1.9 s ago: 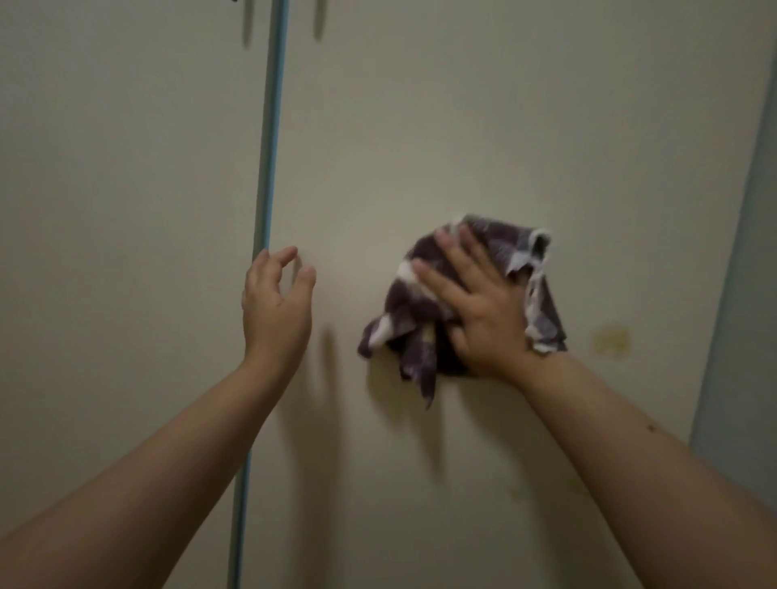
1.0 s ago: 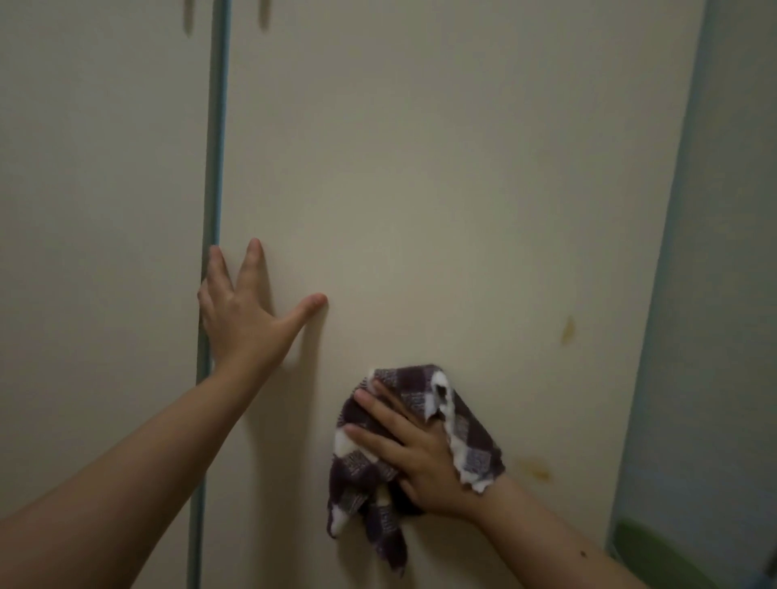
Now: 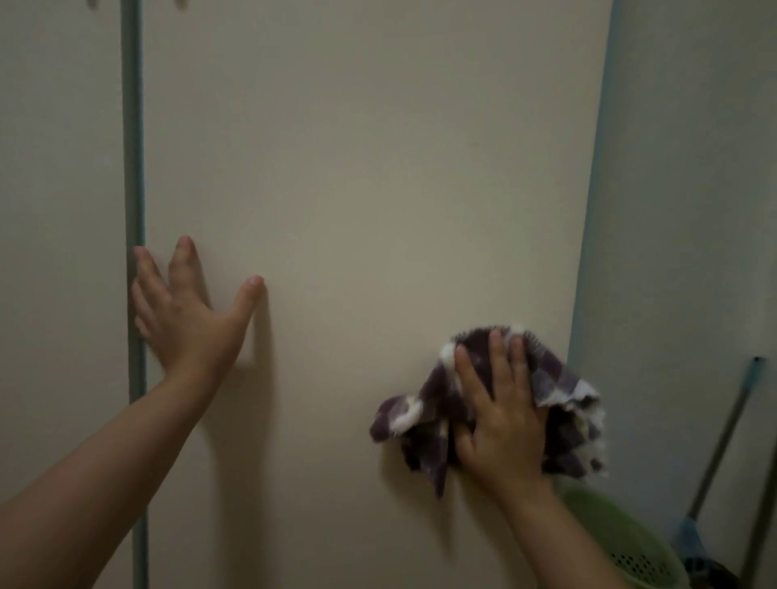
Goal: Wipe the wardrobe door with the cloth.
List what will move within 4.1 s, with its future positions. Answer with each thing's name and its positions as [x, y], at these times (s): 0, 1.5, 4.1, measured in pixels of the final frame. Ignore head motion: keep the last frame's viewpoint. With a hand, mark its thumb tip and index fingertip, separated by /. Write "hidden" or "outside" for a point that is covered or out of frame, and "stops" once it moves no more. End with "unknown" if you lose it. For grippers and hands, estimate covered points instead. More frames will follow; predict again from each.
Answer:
purple and white checkered cloth: [498, 403] [408, 505] outside
left hand: [256, 279]/[184, 235] [229, 320]/[160, 277] [212, 471]/[172, 425]
right hand: [459, 405]/[455, 343] [364, 518]/[343, 465] outside

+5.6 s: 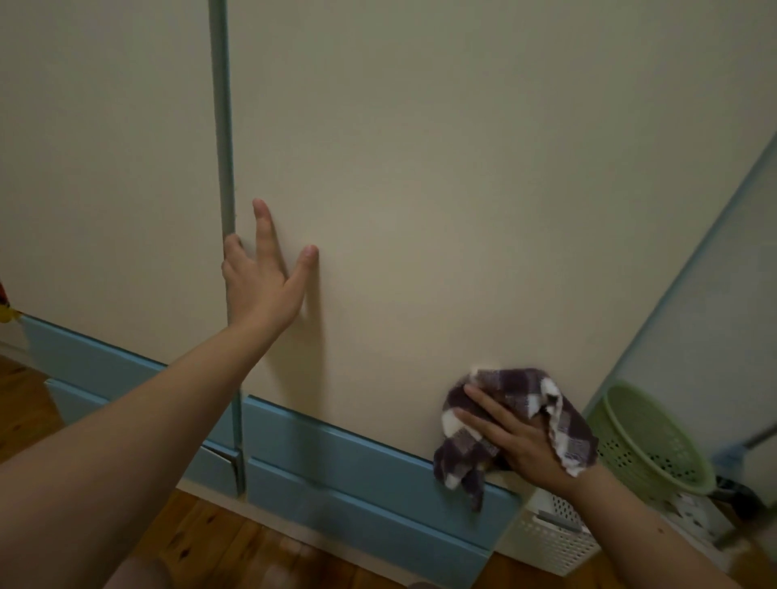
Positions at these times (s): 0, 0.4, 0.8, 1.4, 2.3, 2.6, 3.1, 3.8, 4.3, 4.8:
purple and white checkered cloth: [512, 427] [529, 259] [467, 441] [595, 291] [394, 79] outside outside outside outside hidden
left hand: [307, 242]/[251, 195] [305, 241]/[250, 195] [307, 245]/[250, 195] [308, 244]/[251, 194] [308, 234]/[258, 204] [341, 122]/[310, 58] [367, 44]/outside outside outside unknown
right hand: [473, 436]/[457, 399] [483, 276]/[473, 212] [446, 435]/[424, 401] [559, 285]/[576, 237] [360, 100]/[339, 15] outside outside outside outside unknown

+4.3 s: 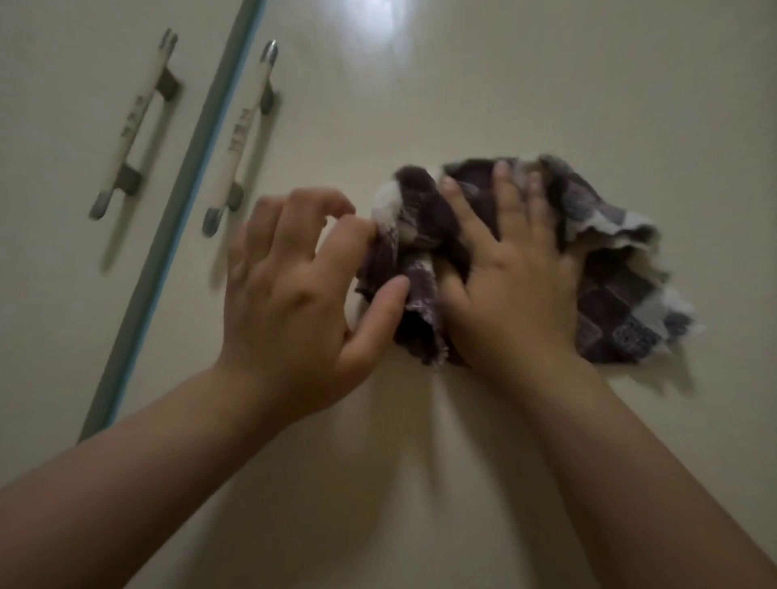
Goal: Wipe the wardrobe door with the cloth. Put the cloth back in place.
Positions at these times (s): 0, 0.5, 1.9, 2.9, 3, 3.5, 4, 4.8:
purple and white checkered cloth: [516, 261] [576, 38] hidden outside outside outside outside outside
left hand: [390, 265]/[349, 246] [423, 12]/[390, 21] outside outside outside outside outside outside
right hand: [434, 258]/[448, 168] [527, 29]/outside unknown

